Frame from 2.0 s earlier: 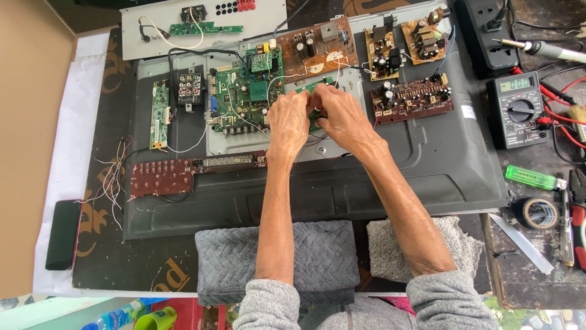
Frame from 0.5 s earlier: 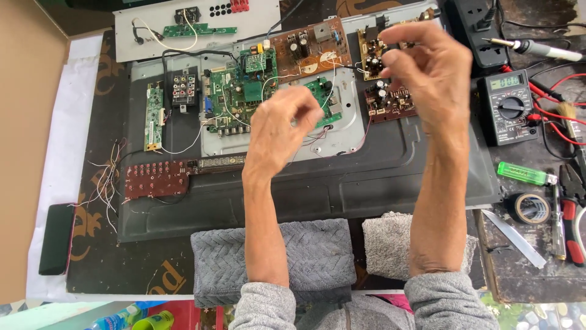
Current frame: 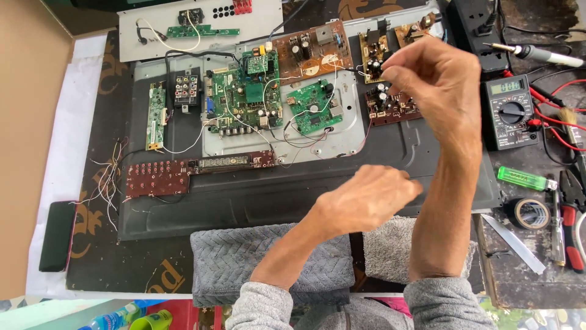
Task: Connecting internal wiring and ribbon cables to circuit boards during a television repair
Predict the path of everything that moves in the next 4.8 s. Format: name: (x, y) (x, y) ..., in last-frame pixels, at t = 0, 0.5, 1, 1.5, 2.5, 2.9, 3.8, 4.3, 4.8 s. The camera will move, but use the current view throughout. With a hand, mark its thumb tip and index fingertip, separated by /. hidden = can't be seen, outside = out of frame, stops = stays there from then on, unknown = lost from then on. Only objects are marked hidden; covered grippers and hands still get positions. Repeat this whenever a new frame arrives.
small green circuit board: (313, 107) (311, 104) (307, 104) (304, 99) stops
thin white wire: (316, 111) (316, 111) (316, 111) (316, 111) (316, 111) (316, 111) (316, 111) (316, 111) (294, 112)
left hand: (396, 202)/(399, 199) (293, 110)/(298, 111) (243, 103)/(250, 103) (252, 98)/(258, 100) (196, 88)/(197, 77) (179, 96)/(184, 89) (187, 95)/(193, 86) (283, 103)/(286, 106) (294, 120)/(292, 120)
right hand: (385, 69)/(387, 66) (333, 126)/(328, 123) (320, 127)/(324, 124) (315, 115)/(319, 114) (369, 47)/(364, 48) (330, 42)/(323, 21) (332, 39)/(327, 20) (354, 75)/(354, 74) (310, 131)/(308, 126)

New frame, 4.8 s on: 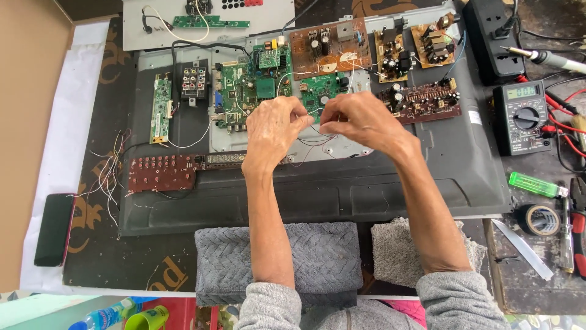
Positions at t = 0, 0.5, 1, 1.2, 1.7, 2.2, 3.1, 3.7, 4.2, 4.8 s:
thin white wire: (317, 111) (318, 113) (325, 112) (323, 111) (327, 110) (325, 107) (338, 107) (341, 106) (357, 99) (359, 108)
thin black wire: (312, 144) (312, 144) (312, 144) (312, 144) (317, 143) (319, 143) (323, 127) (331, 126) (325, 131) hidden
left hand: (309, 119)/(306, 119) (306, 123)/(307, 118) (304, 126)/(308, 115) (303, 126)/(309, 115) (298, 123)/(305, 112) (312, 118)/(322, 105) (299, 106)/(311, 99) (340, 121)/(334, 115) (322, 118)/(323, 119) (346, 142)/(339, 146)
right hand: (326, 131)/(323, 125) (328, 132)/(324, 129) (338, 131)/(335, 127) (331, 136)/(327, 132) (353, 130)/(346, 130) (339, 128)/(333, 127) (345, 105)/(341, 106) (347, 102)/(342, 103) (388, 69)/(380, 64) (400, 66)/(395, 62)

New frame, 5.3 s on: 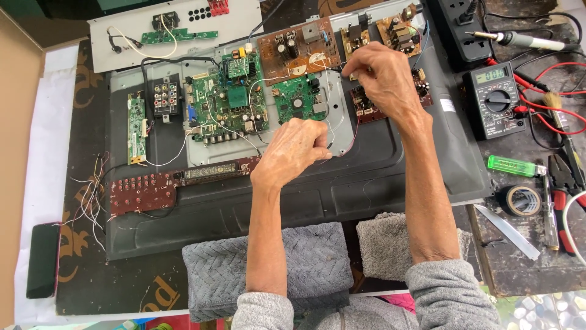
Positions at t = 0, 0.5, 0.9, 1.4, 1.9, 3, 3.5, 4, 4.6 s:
thin white wire: (342, 115) (340, 116) (325, 110) (314, 113) stops
left hand: (330, 156)/(311, 155) (313, 134)/(310, 141) (304, 122)/(304, 127) (288, 106)/(297, 109) (267, 88)/(275, 89) (253, 81)/(257, 78) (254, 80)/(259, 79) (263, 81)/(267, 79) (286, 87)/(292, 86)
right hand: (359, 72)/(344, 72) (367, 63)/(348, 60) (370, 66)/(350, 62) (373, 70)/(353, 68) (417, 47)/(413, 46) (422, 71)/(417, 68) (423, 67)/(420, 65) (414, 68)/(418, 70) (424, 57)/(427, 70)

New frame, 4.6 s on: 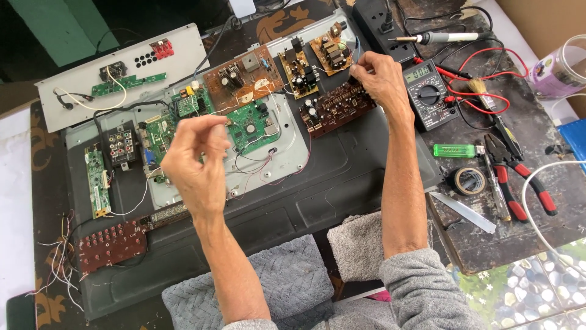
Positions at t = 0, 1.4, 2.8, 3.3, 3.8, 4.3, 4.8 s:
left hand: (219, 124)/(224, 122) (348, 74)/(344, 68) (330, 69)/(342, 60) (291, 106)/(301, 96) (265, 117)/(271, 109) (229, 115)/(235, 107) (198, 123)/(198, 113)
right hand: (353, 68)/(359, 80) (362, 58)/(353, 54) (362, 75)/(353, 69) (364, 80)/(354, 76) (360, 82)/(356, 78) stops

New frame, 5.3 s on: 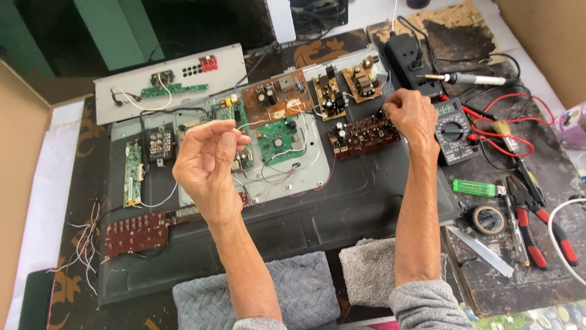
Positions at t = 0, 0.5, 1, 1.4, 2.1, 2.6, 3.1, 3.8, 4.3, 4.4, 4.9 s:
left hand: (233, 130)/(231, 123) (223, 134)/(222, 129) (220, 132)/(223, 129) (220, 131)/(223, 127) (222, 130)/(222, 127) (219, 132)/(216, 131) (205, 138)/(207, 141) stops
right hand: (387, 106)/(387, 104) (385, 105)/(385, 103) (384, 104)/(385, 103) (383, 104)/(384, 102) (384, 104)/(383, 103) (382, 105)/(384, 102) (384, 103)/(386, 101) (346, 100)/(347, 100) (318, 115)/(319, 113) (319, 115)/(320, 113) (312, 116)/(316, 118)

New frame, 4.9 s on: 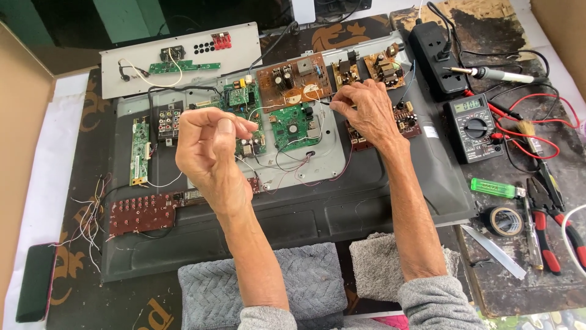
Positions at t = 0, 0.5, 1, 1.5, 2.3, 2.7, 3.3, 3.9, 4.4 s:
left hand: (227, 121)/(231, 122) (226, 120)/(229, 120) (236, 117)/(240, 114) (234, 109)/(238, 104) (235, 106)/(239, 100) (281, 118)/(282, 118) (293, 142)/(295, 144) stops
right hand: (331, 104)/(336, 106) (335, 104)/(338, 105) (338, 103)/(339, 104) (338, 104)/(337, 101) (344, 94)/(343, 92) (336, 105)/(339, 103) (303, 141)/(300, 139) (309, 136)/(306, 136) (304, 137)/(304, 138)

